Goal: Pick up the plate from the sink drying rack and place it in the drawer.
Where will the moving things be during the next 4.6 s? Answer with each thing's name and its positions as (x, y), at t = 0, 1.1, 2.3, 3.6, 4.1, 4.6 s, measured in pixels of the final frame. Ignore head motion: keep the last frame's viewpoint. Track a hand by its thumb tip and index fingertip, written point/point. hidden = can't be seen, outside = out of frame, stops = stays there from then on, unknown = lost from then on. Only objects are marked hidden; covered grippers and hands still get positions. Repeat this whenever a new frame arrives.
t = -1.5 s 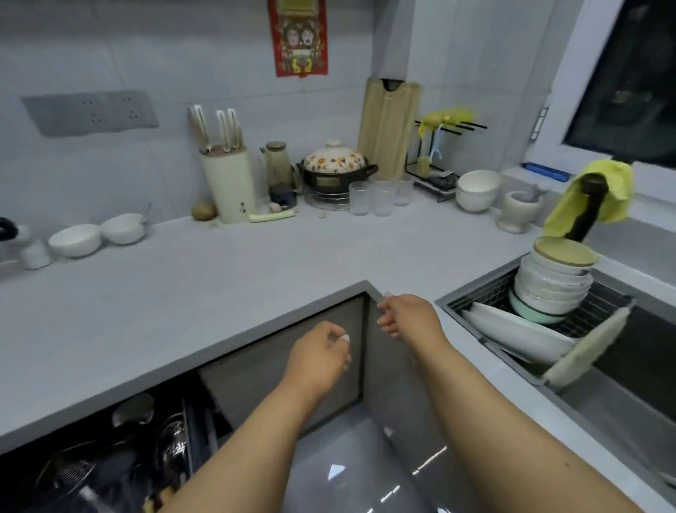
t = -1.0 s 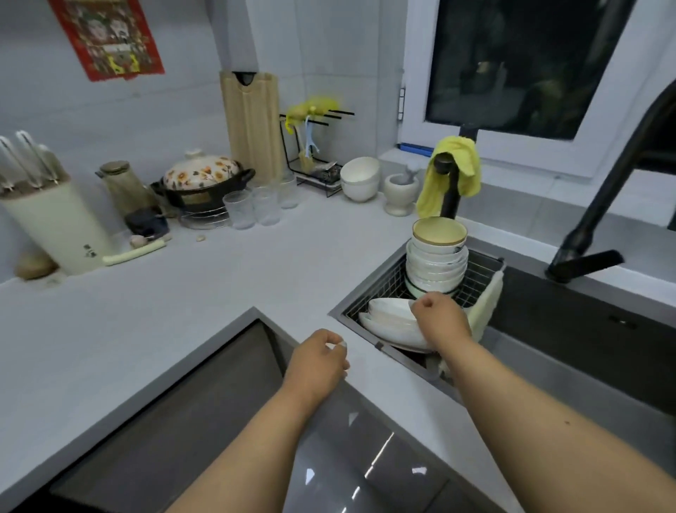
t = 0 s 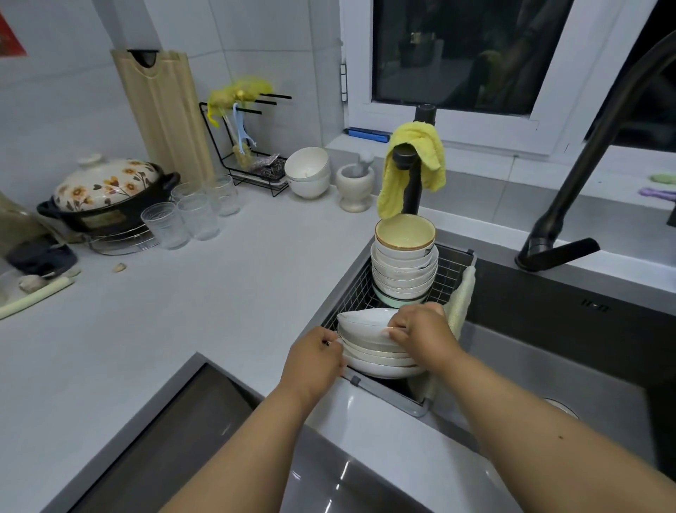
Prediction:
white shallow plate: (378, 327) (250, 409) hidden hidden hidden hidden
left hand: (336, 341)/(343, 343) (175, 460)/(190, 433) unknown
right hand: (381, 323)/(392, 331) (305, 324)/(306, 314) unknown

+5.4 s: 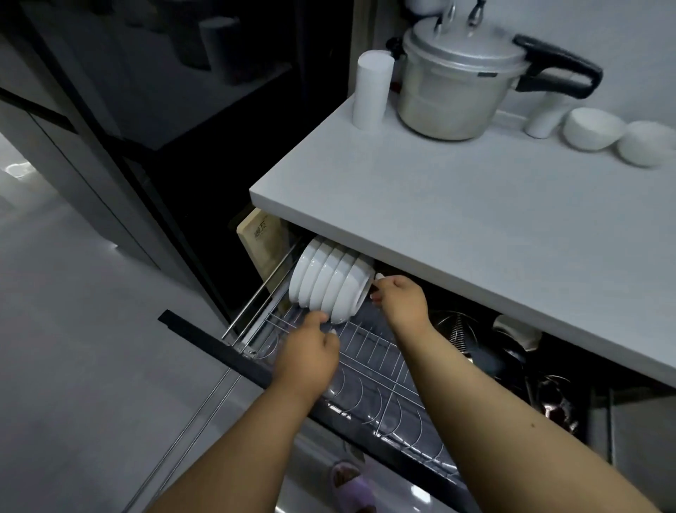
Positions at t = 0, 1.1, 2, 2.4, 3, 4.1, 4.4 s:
left hand: (331, 328)/(328, 311) outside unknown
right hand: (376, 279)/(373, 290) outside unknown

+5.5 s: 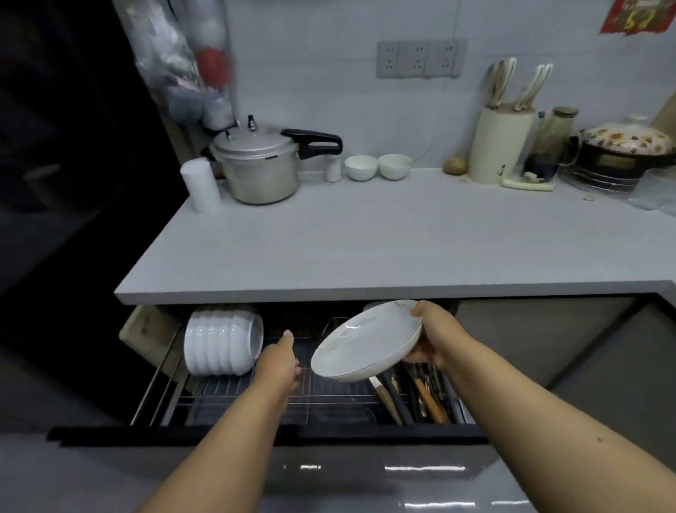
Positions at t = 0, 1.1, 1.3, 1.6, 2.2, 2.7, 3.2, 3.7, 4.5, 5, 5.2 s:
white shallow plate: (368, 341) (266, 342) (260, 341) (256, 344) (255, 342) stops
left hand: (285, 331)/(293, 343) (210, 371)/(194, 362) (211, 370)/(194, 362) (210, 371)/(193, 361) (209, 373)/(193, 364) (202, 368)/(200, 363) (236, 359)/(240, 349) (368, 345)/(381, 351) outside outside outside
right hand: (412, 316)/(402, 314) (264, 325)/(273, 316) (256, 321)/(260, 318) (246, 318)/(250, 330) (237, 326)/(260, 322) (242, 324)/(246, 332) (289, 304)/(286, 312) (455, 298)/(444, 305) outside outside outside

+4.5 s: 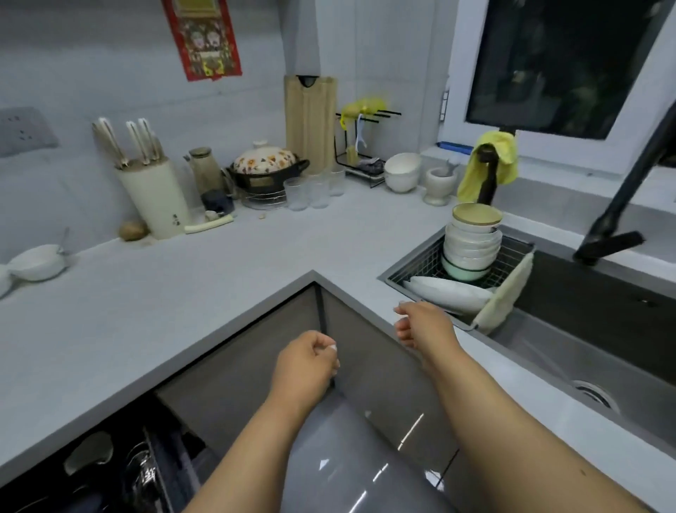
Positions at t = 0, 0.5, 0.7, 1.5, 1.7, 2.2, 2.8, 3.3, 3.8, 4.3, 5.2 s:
white shallow plate: (452, 290) (452, 290) (442, 279) (440, 278) (444, 274) (433, 252) (339, 283) (154, 387) outside outside outside
left hand: (327, 350)/(335, 351) (381, 303)/(389, 305) (387, 287)/(394, 289) (394, 280)/(400, 283) (398, 280)/(403, 282) (405, 233)/(415, 256) (297, 300)/(305, 292) (52, 424)/(83, 421) outside outside outside
right hand: (399, 310)/(394, 312) (457, 276)/(458, 288) (447, 277)/(452, 287) (441, 272)/(447, 280) (452, 260)/(454, 267) (442, 231)/(447, 237) (391, 238)/(390, 261) (204, 333)/(194, 334) outside outside outside

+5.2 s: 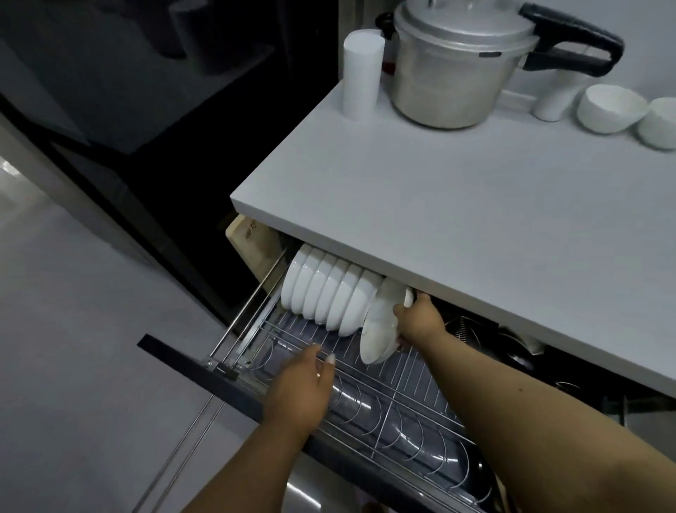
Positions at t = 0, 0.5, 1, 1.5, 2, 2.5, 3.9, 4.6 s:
white shallow plate: (384, 323) (377, 318) (367, 313) (371, 311) stops
left hand: (332, 350)/(322, 339) (331, 352)/(320, 334) (335, 355)/(321, 337) (328, 357)/(324, 347) (335, 385)/(344, 378) (520, 507)/outside unknown
right hand: (398, 306)/(411, 294) (378, 294)/(379, 306) (373, 290)/(376, 301) (362, 301)/(373, 301) (424, 334)/(415, 344) outside unknown

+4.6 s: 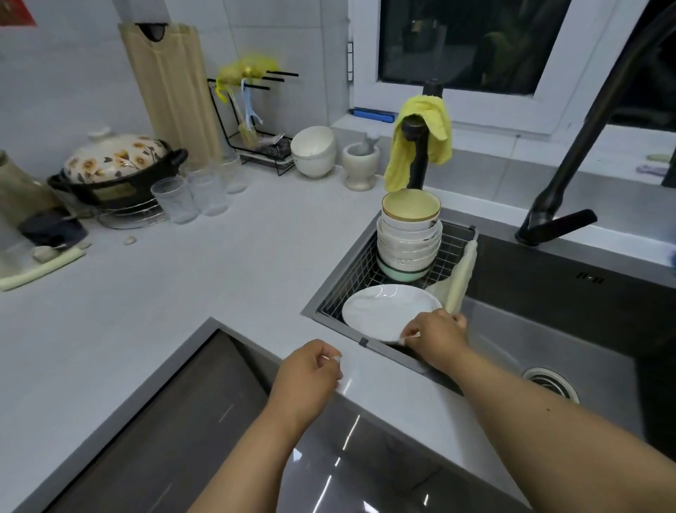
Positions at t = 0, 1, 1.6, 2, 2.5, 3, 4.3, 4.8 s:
white shallow plate: (390, 313) (384, 285) (310, 400) outside outside hidden outside outside
left hand: (330, 361)/(342, 362) (330, 328)/(337, 330) (260, 445)/(282, 385) outside unknown
right hand: (403, 332)/(401, 336) (395, 272)/(400, 276) (328, 438)/(340, 425) (213, 404)/(217, 424) outside unknown

